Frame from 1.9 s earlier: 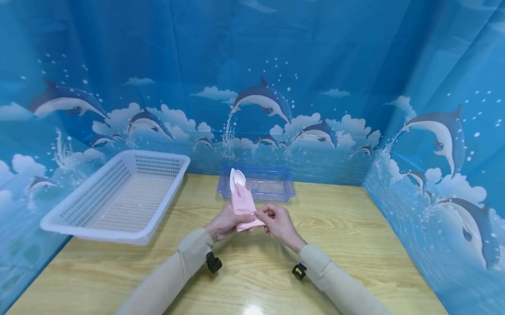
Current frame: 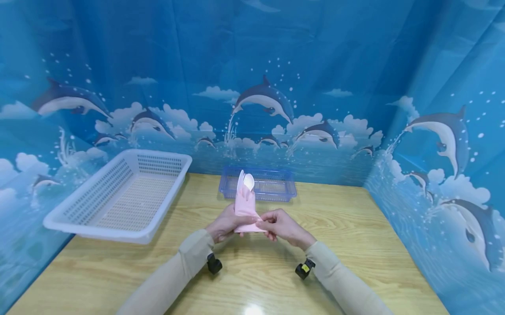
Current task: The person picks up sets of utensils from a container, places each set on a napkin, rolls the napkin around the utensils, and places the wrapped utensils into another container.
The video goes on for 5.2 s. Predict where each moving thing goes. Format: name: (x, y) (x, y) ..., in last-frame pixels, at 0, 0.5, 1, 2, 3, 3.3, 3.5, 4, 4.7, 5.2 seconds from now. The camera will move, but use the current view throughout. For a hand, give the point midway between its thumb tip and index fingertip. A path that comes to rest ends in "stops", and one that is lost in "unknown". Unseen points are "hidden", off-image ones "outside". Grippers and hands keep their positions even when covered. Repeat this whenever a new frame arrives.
left hand: (254, 216) (254, 215) (252, 212) (252, 206) (249, 202) stops
right hand: (257, 228) (258, 226) (258, 221) (254, 217) (253, 219) (254, 218) (254, 218) (254, 214) (256, 211) (252, 210)

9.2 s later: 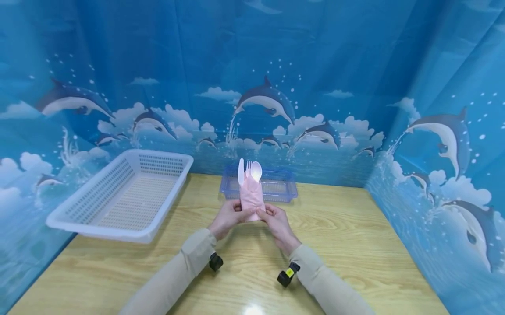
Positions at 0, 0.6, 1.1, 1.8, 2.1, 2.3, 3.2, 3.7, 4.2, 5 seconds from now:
white plastic cutlery wrapped in a pink napkin: (251, 191) (249, 188) (248, 188) (251, 191) (252, 194) (253, 195) (247, 187) (242, 180) (223, 173) (172, 163)
left hand: (252, 208) (252, 205) (250, 206) (253, 210) (253, 214) (254, 215) (250, 205) (244, 199) (225, 193) (174, 179)
right hand: (256, 207) (257, 203) (255, 203) (260, 193) (260, 191) (261, 191) (255, 201) (255, 200) (268, 198) (286, 198)

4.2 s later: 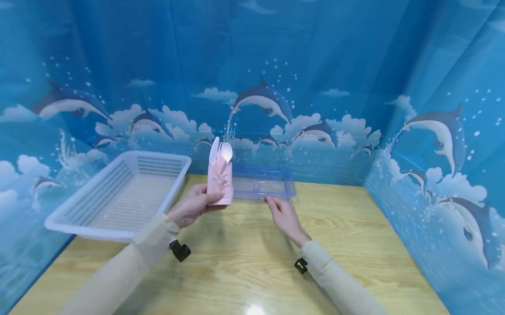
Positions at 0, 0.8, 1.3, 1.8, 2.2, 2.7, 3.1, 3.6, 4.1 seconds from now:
white plastic cutlery wrapped in a pink napkin: (220, 173) (169, 164) (154, 171) (158, 188) (160, 192) (159, 196) stops
left hand: (222, 193) (172, 180) (148, 183) (149, 198) (151, 202) (151, 211) (149, 212) (146, 205) (144, 202)
right hand: (266, 198) (284, 198) (289, 199) (288, 201) (287, 202) (286, 204) stops

